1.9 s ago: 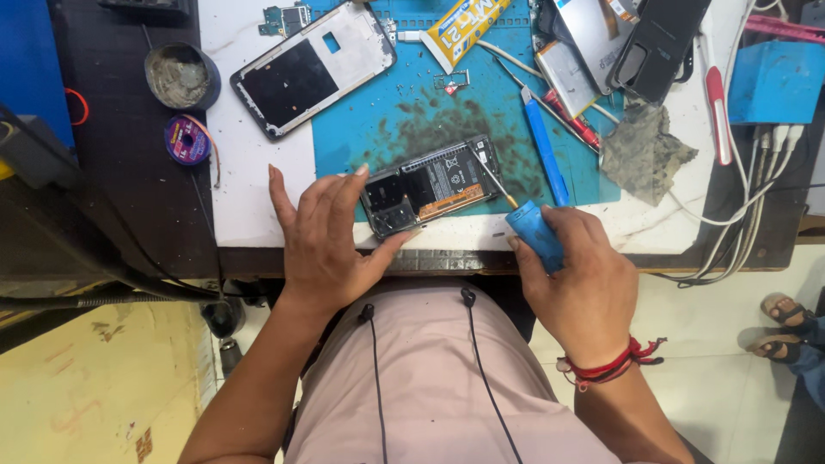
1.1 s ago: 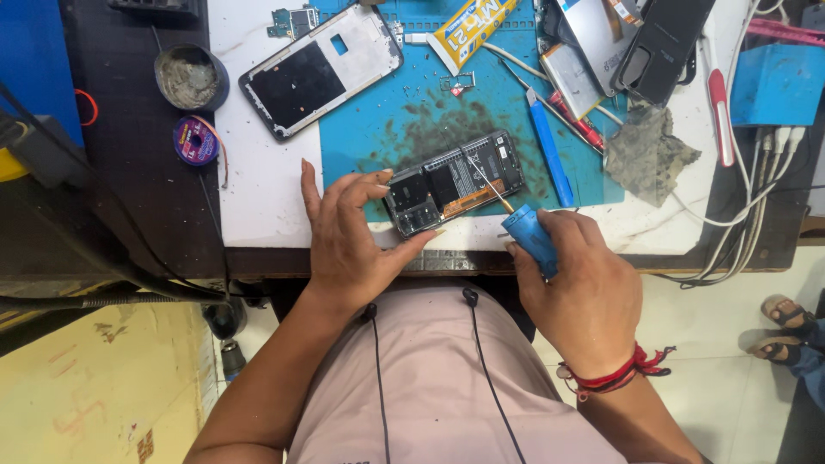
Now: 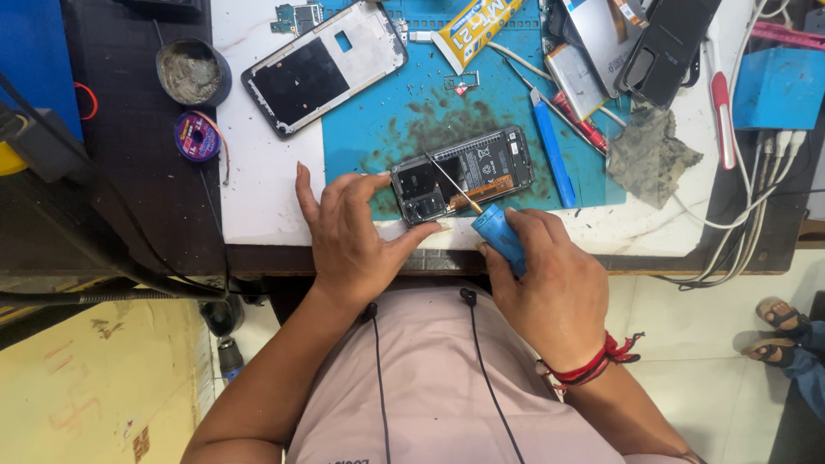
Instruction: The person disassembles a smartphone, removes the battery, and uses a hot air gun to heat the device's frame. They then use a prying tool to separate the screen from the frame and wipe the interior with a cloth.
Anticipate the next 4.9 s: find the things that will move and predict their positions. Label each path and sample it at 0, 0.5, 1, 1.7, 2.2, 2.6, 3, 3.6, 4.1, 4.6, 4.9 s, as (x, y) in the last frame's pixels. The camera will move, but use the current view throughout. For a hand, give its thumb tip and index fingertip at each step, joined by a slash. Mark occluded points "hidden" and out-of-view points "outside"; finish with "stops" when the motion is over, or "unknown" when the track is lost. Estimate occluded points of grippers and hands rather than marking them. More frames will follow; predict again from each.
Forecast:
opened smartphone with exposed battery: (462, 177) (464, 176) (465, 176) (470, 175) (471, 173) (469, 172) (468, 170) (481, 163) stops
blue rotary glue remover tool: (499, 237) (491, 235) (474, 239) (475, 235) (483, 242) (481, 250) (483, 255) (514, 260) (505, 278) (509, 288) (516, 293)
left hand: (437, 231)/(381, 176) (437, 232)/(386, 182) (435, 232)/(389, 183) (434, 229)/(398, 183) (434, 223)/(396, 174) (434, 223)/(390, 172) (433, 221)/(389, 170) (445, 226)/(416, 148) stops
right hand: (488, 250)/(508, 214) (479, 248)/(499, 214) (466, 254)/(484, 216) (465, 249)/(485, 214) (471, 256)/(492, 220) (470, 264)/(491, 228) (472, 272)/(491, 236) (495, 272)/(526, 239) (492, 290)/(511, 256) (498, 301)/(516, 265) (504, 306)/(523, 272)

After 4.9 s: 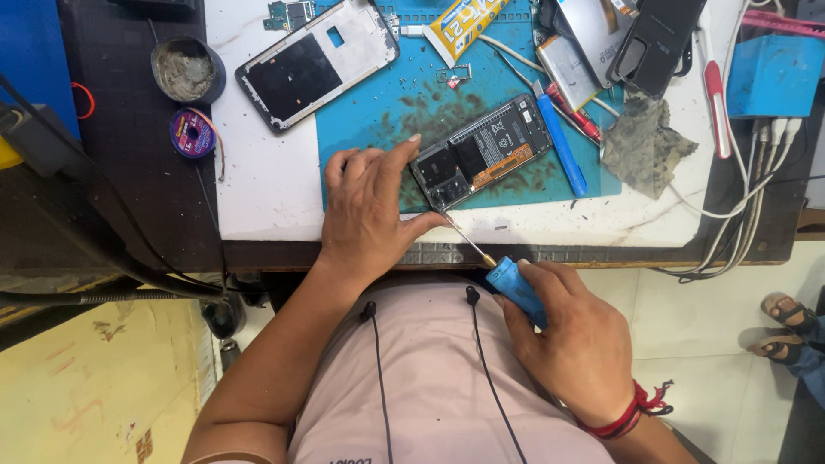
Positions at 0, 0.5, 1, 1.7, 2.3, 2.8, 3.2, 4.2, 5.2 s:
opened smartphone with exposed battery: (480, 152) (481, 152) (480, 154) (480, 154) (480, 154) (450, 160) stops
blue rotary glue remover tool: (516, 289) (515, 286) (524, 278) (502, 262) (493, 263) (566, 251) (566, 250) (559, 247) (537, 255)
left hand: (447, 225)/(413, 139) (449, 227)/(413, 139) (449, 226)/(414, 137) (450, 228)/(411, 136) (448, 224)/(410, 135) (409, 217)/(382, 157) (408, 214)/(386, 170) stops
right hand: (504, 301)/(523, 267) (503, 298)/(522, 264) (509, 294)/(529, 258) (488, 276)/(509, 242) (480, 277)/(502, 243) (547, 253)/(579, 233) (545, 251)/(579, 235) (538, 248)/(574, 230) (517, 258)/(549, 238)

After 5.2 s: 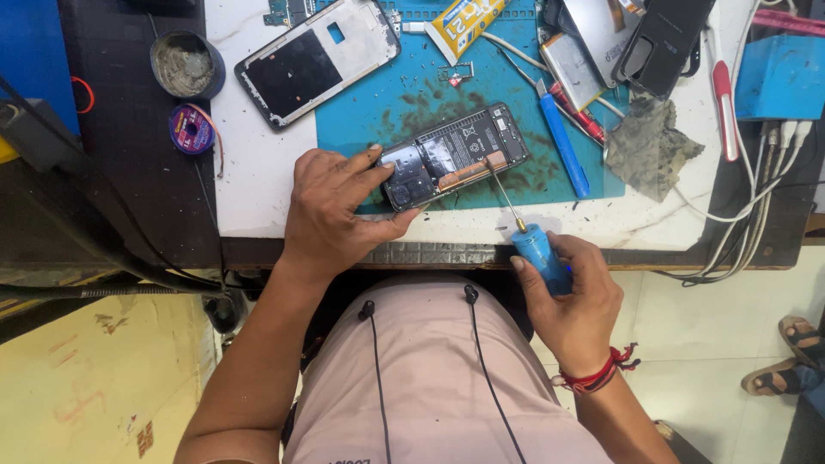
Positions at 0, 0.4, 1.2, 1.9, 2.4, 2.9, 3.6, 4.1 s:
blue rotary glue remover tool: (539, 255) (519, 261) (503, 264) (494, 264) (480, 266) (475, 270) (534, 345) (566, 244)
left hand: (414, 216)/(386, 169) (413, 215)/(386, 170) (413, 217)/(386, 168) (410, 221)/(388, 168) (409, 223)/(387, 169) (410, 234)/(385, 155) (380, 313)/(383, 307) (403, 260)/(383, 259)
right hand: (519, 259)/(552, 239) (502, 268)/(533, 244) (486, 273)/(514, 249) (477, 273)/(503, 248) (464, 279)/(489, 250) (465, 288)/(478, 255) (548, 376)/(533, 328) (548, 250)/(581, 227)

